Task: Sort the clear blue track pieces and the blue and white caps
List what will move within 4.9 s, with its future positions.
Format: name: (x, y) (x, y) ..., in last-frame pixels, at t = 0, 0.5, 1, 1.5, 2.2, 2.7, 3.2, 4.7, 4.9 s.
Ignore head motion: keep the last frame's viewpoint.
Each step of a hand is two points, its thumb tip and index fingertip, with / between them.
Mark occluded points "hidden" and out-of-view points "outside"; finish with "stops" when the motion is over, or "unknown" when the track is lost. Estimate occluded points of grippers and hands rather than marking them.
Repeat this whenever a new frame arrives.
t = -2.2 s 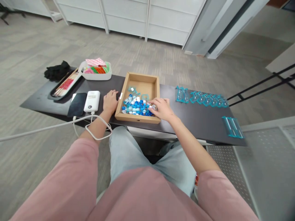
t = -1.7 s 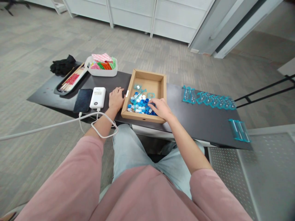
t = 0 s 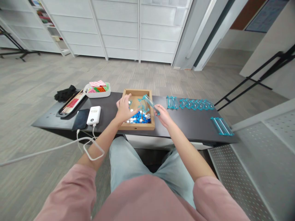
clear blue straight track piece: (151, 104) (177, 111) (200, 124) (201, 125) (212, 126) stops
clear blue straight track piece: (141, 106) (138, 107) (170, 127) (168, 122) (170, 121) (170, 121) (170, 121) (178, 123) (192, 123)
left hand: (136, 108)/(130, 96) (145, 106)/(142, 106) (172, 129)/(174, 132) (169, 127)/(170, 124) (173, 130)/(173, 125) (173, 130)/(173, 125) (173, 129)/(173, 125) (172, 125)/(171, 118) (172, 125)/(171, 120)
right hand: (153, 105)/(155, 109) (180, 112)/(179, 116) (203, 128)/(201, 123) (197, 132)/(199, 127) (205, 132)/(208, 128) (214, 134)/(215, 129) (216, 133)/(214, 131) (176, 131)/(177, 128) (190, 129)/(190, 127)

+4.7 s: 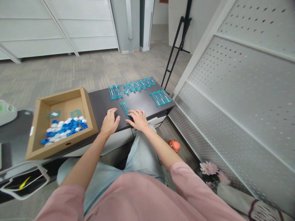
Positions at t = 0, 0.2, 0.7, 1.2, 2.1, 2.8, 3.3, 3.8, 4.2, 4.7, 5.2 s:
clear blue straight track piece: (126, 110) (140, 104) (152, 99) stops
small clear blue square piece: (76, 114) (76, 114) (76, 114) (76, 114) (76, 114) (78, 112) (77, 100) (143, 95) (142, 99) stops
left hand: (118, 116)/(118, 109) (120, 116)/(119, 111) (121, 117)/(120, 114) (122, 117)/(121, 114) (14, 141)/(19, 135) (41, 132)/(42, 126) (39, 134)/(40, 127) (28, 131)/(38, 123) (29, 131)/(40, 125) (34, 135)/(40, 129) (41, 133)/(42, 127)
right hand: (126, 119)/(127, 116) (139, 111)/(140, 110) (153, 107)/(153, 104) (153, 108)/(153, 105) (149, 108)/(151, 104) (80, 114)/(80, 114) (80, 103)/(80, 103) (145, 98)/(144, 98) (144, 101)/(142, 100) (98, 102)/(96, 100) (63, 115)/(57, 109)

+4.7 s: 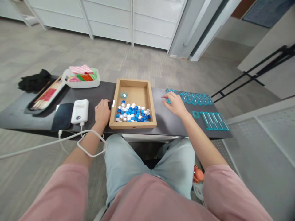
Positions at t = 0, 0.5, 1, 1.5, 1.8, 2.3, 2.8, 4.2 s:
small clear blue square piece: (124, 95) (124, 95) (157, 91) (195, 125) (196, 125) (195, 121) (197, 122) (199, 123)
right hand: (163, 101)/(160, 99) (126, 98)/(123, 91) (152, 98)/(156, 87) (188, 125)/(196, 122) (192, 127)/(194, 121) (189, 120)/(193, 113) (193, 121)/(195, 115) (171, 123)/(169, 120)

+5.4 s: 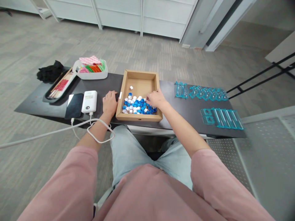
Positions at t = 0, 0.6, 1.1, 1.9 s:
white cap: (146, 99) (181, 106) (178, 106) (175, 101)
right hand: (146, 100)/(147, 100) (179, 104)/(179, 105) (177, 107)/(179, 106) (177, 107)/(174, 103)

